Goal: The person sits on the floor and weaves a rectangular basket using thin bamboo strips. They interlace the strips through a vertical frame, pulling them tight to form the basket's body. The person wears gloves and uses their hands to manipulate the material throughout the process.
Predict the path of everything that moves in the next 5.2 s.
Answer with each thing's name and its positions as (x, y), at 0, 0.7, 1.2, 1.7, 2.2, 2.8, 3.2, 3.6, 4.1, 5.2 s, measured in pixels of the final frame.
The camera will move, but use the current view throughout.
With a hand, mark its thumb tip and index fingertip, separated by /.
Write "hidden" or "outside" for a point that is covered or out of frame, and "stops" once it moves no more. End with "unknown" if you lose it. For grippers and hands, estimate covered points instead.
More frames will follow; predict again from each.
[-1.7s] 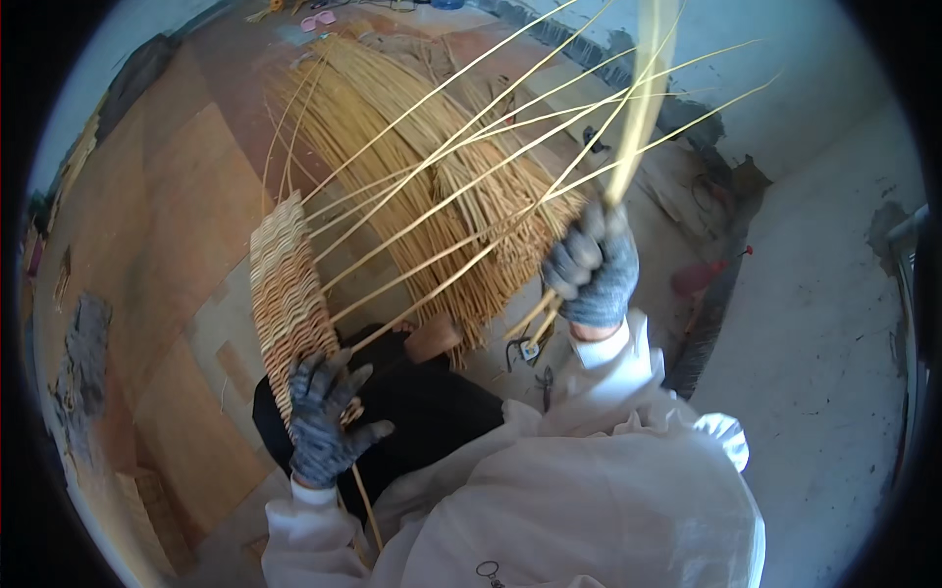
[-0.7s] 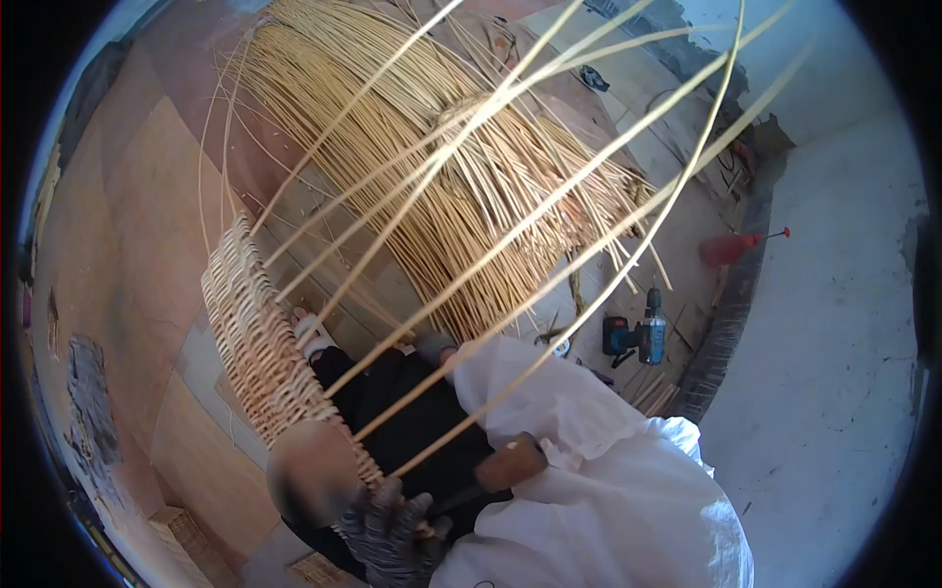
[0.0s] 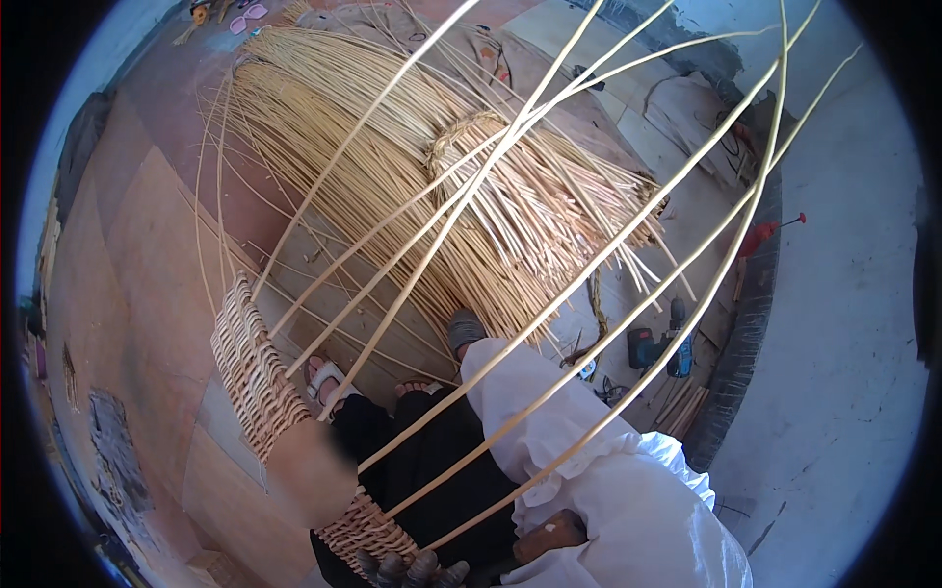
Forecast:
woven rectangular basket base: (280, 419) (295, 456) (336, 499) (335, 513) (323, 503) (323, 560) outside outside (312, 585) (315, 552)
bunch of bamboo strips: (363, 336) (361, 331) (458, 337) (871, 409) (187, 565) (296, 579) outside (304, 556) (272, 546) (276, 543)
wooden-handled awl knife: (542, 541) (525, 550) (501, 518) (508, 491) (521, 512) (541, 544) hidden hidden hidden hidden
left hand: (477, 584)/(464, 561) (477, 584)/(448, 564) (480, 584)/(441, 558) (465, 571)/(445, 551) (300, 548)/(299, 508) outside/(399, 565) outside outside/(428, 586) outside/(425, 572) (434, 587)/(418, 551)
right hand: (443, 331)/(454, 337) (432, 389)/(442, 391) (563, 412)/(566, 403) (850, 421)/(836, 446) outside outside outside/(462, 587) (354, 580)/(330, 542) outside/(339, 573) outside/(374, 550)

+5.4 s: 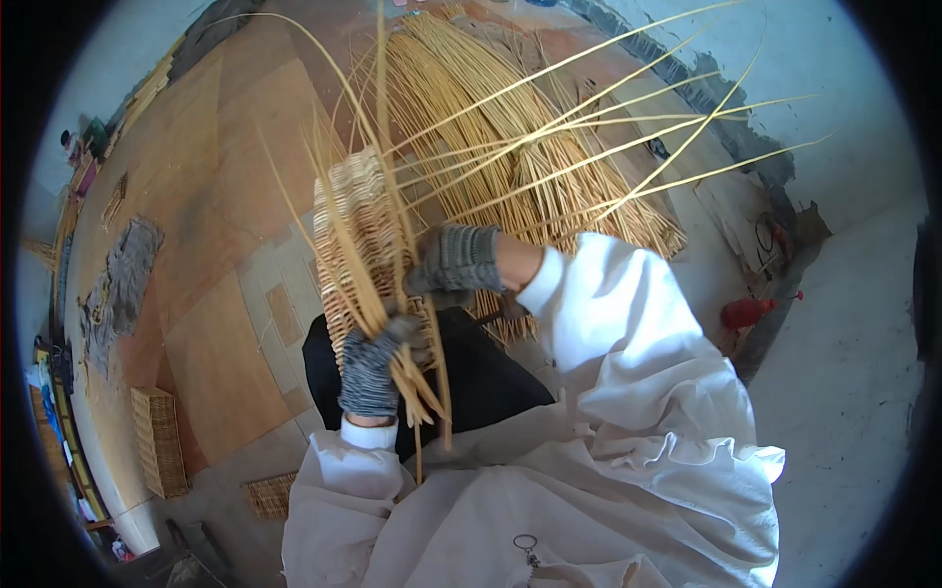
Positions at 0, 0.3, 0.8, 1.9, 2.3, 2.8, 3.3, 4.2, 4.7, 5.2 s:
woven rectangular basket base: (364, 253) (375, 268) (368, 265) (372, 270) (369, 255) (370, 265) (355, 268) (355, 290) (346, 291) hidden
bunch of bamboo strips: (350, 265) (315, 263) (366, 234) (368, 250) (372, 241) (363, 235) (352, 244) (339, 233) (301, 189) hidden
wooden-handled awl knife: hidden (507, 311) (507, 318) (512, 330) (490, 328) (515, 297) (549, 348) (480, 264) (492, 262) (507, 325)
single bamboo strip: (400, 213) (620, 244) (639, 311) (605, 399) (569, 365) (576, 287) (656, 312) (603, 229) (623, 166) (275, 31)
left hand: (387, 325)/(387, 306) (365, 330)/(348, 301) (429, 389)/(393, 314) (432, 394)/(404, 316) (418, 388)/(398, 314) (427, 381)/(400, 308) (417, 389)/(383, 315) (323, 324)/(307, 278) (311, 318)/(310, 302) unknown
right hand: (400, 297)/(417, 295) (576, 310)/(566, 302) (572, 326)/(568, 319) (551, 381)/(556, 378) (467, 334)/(474, 336) (569, 313)/(523, 348) (558, 356)/(559, 359) (480, 303)/(489, 312) (486, 292)/(487, 296) (502, 359)/(503, 354)

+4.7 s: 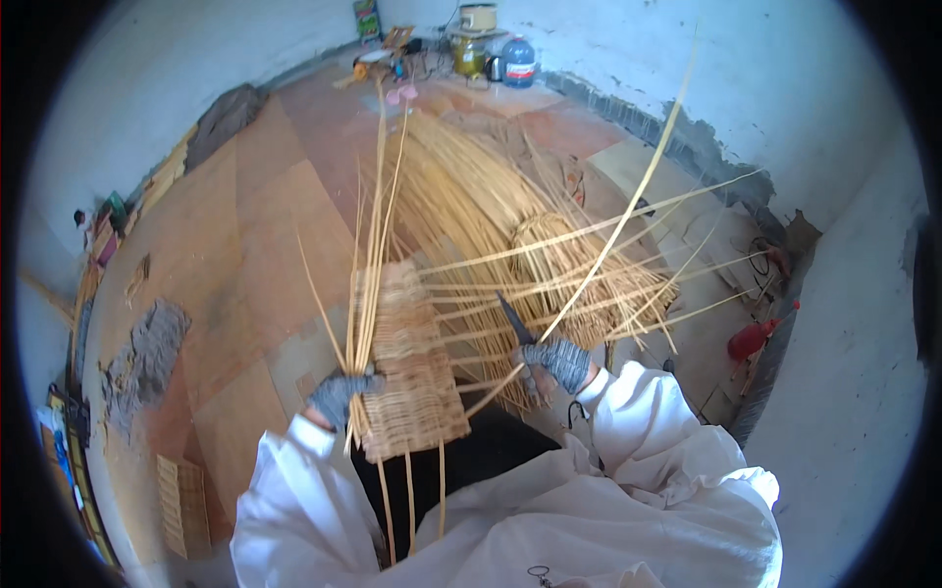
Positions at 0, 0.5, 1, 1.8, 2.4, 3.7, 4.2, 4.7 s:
woven rectangular basket base: (405, 360) (67, 141) (70, 222) (171, 442) (461, 419) (429, 427) (445, 414) (446, 416)
bunch of bamboo strips: (365, 279) hidden hidden outside (269, 450) (411, 291) (428, 301) (439, 305)
wooden-handled awl knife: (520, 331) (535, 381) (568, 409) (390, 326) (530, 340) (551, 382) (530, 413) (527, 412)
single bamboo strip: (611, 243) (332, 145) hidden hidden hidden hidden hidden hidden
left hand: (378, 381)/(374, 370) (100, 81)/(95, 88) (128, 107)/(113, 139) (265, 457)/(210, 444) (418, 475)/(403, 445) (441, 414)/(428, 348) (450, 385)/(447, 344) (457, 421)/(454, 348)
right hand: (517, 354)/(518, 358) (534, 408)/(534, 405) (562, 440)/(562, 429) (361, 374)/(362, 363) (512, 376)/(524, 375) (526, 409)/(531, 389) (545, 432)/(529, 403) (541, 430)/(525, 403)

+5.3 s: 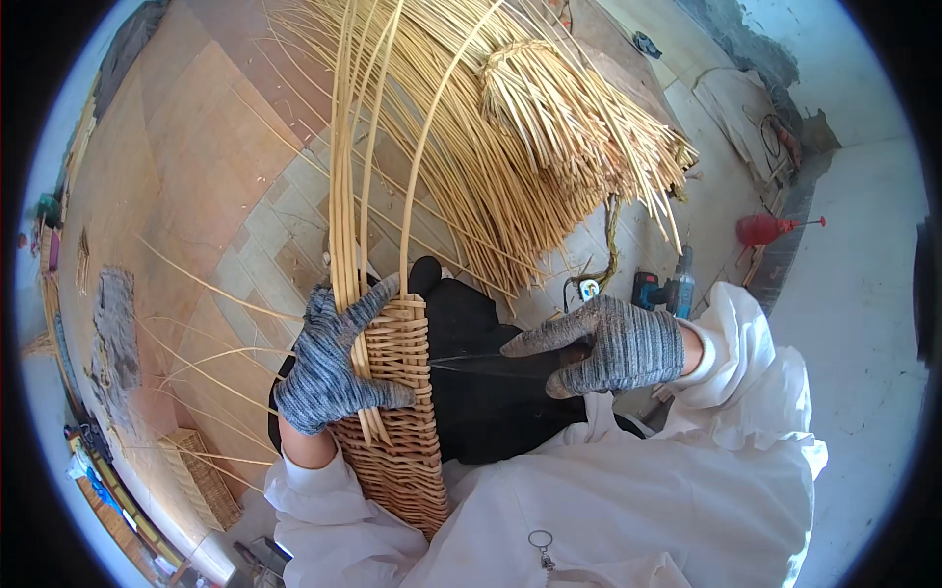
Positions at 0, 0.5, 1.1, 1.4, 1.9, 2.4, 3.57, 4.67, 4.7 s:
woven rectangular basket base: (390, 415) (380, 409) (386, 410) (391, 408) (388, 409) (395, 406) (392, 500) (402, 409) (402, 410)
bunch of bamboo strips: (346, 213) (330, 203) (326, 198) (328, 194) (319, 200) (326, 204) (307, 231) (373, 181) (368, 186)
wooden-handled awl knife: (515, 365) (485, 342) (469, 335) (483, 335) (475, 318) (503, 327) (533, 385) (550, 302) (549, 306)
left hand: (413, 406)/(389, 285) (405, 388)/(376, 277) (407, 378)/(376, 274) (411, 370)/(378, 268) (415, 373)/(376, 266) (415, 367)/(379, 265) (399, 439)/(385, 360) (420, 331)/(396, 257) (422, 339)/(397, 258)
right hand: (554, 392)/(513, 349) (535, 369)/(496, 335) (518, 344)/(473, 325) (506, 354)/(462, 323) (510, 318)/(467, 317) (496, 349)/(466, 319) (317, 310)/(349, 287) (570, 370)/(563, 347) (567, 376)/(564, 351)

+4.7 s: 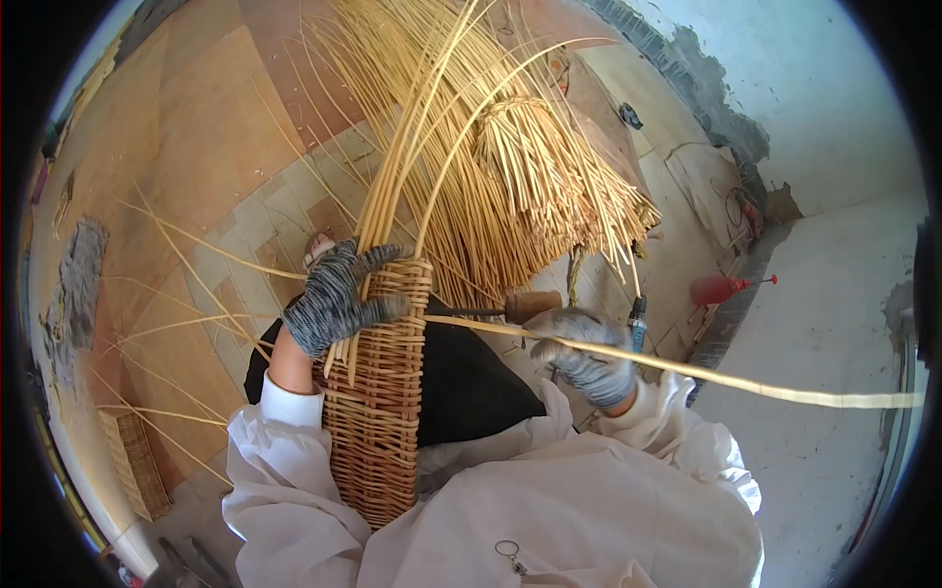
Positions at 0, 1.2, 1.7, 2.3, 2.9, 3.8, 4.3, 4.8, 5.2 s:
woven rectangular basket base: (375, 390) (374, 399) (364, 391) (372, 382) (374, 382) (374, 404) (358, 433) (364, 442) (375, 440)
bunch of bamboo strips: (387, 184) (376, 187) (360, 195) (379, 203) (377, 195) (362, 196) (384, 203) (371, 205) (448, 190)
wooden-handled awl knife: (518, 309) (477, 316) (555, 389) (489, 393) (485, 380) (467, 354) (471, 335) (508, 337) (529, 344)
single bamboo strip: (670, 366) (690, 356) (640, 339) (634, 355) (651, 336) (676, 307) (733, 310) (741, 317) (760, 324)
left hand: (406, 322)/(394, 252) (403, 354)/(391, 262) (389, 346)/(372, 259) (398, 353)/(385, 260) (405, 342)/(388, 250) (388, 317)/(373, 254) (413, 387)/(399, 318) (429, 396)/(417, 341) (438, 407)/(471, 360)
right hand: (538, 349)/(536, 328) (486, 344)/(493, 310) (579, 409)/(562, 390) (513, 421)/(491, 387) (507, 397)/(490, 379) (463, 369)/(472, 353) (403, 294)/(383, 259) (372, 277)/(386, 263) (439, 312)/(417, 277)

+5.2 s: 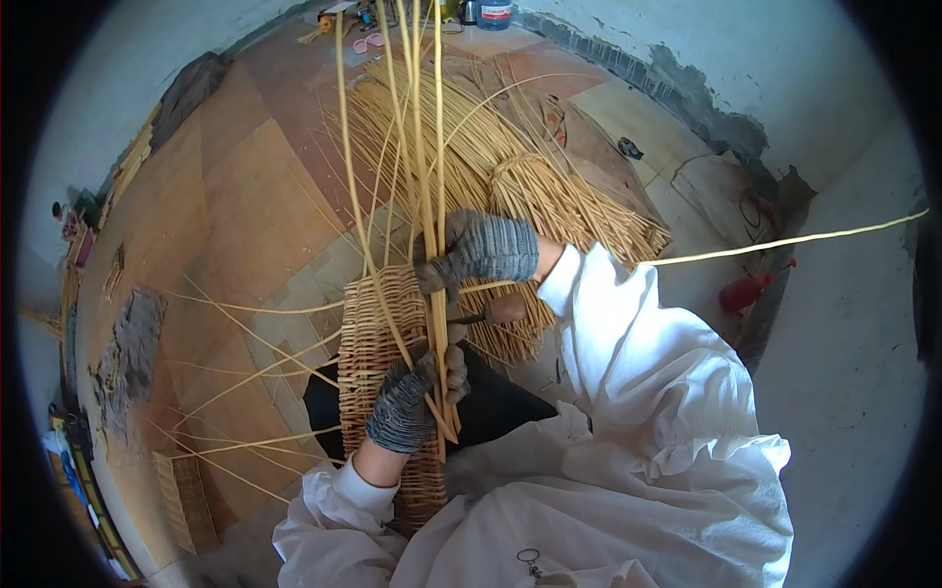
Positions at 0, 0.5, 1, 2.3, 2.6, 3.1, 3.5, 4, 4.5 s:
woven rectangular basket base: (386, 390) (392, 402) (398, 387) (402, 375) (389, 380) (390, 383) stops
bunch of bamboo strips: (419, 213) (331, 232) (379, 239) (383, 249) (376, 269) stops
wooden-handled awl knife: (495, 312) (489, 314) (500, 322) (521, 356) (534, 403) (485, 402) (477, 380) (486, 398) (480, 393)
single bamboo strip: (692, 257) (650, 262) (630, 277) (621, 281) (607, 277) (592, 285) (593, 286) (585, 280) (590, 274)
single bamboo strip: hidden (659, 255) (636, 327) (623, 286) (611, 293) (598, 312) (600, 311) (593, 306) (598, 300)
left hand: (428, 356)/(458, 334) (366, 328)/(365, 318) (411, 356)/(394, 306) (407, 347)/(397, 314) (414, 387)/(393, 330) (421, 418)/(395, 349) (420, 420)/(393, 350) (417, 416)/(389, 346) (417, 413)/(390, 346)
right hand: (420, 284)/(411, 273) (542, 359)/(540, 344) (541, 328)/(537, 331) (521, 373)/(516, 368) (555, 426)/(530, 407) (506, 422)/(484, 388) (507, 398)/(474, 372) (511, 416)/(484, 389) (500, 417)/(477, 386)

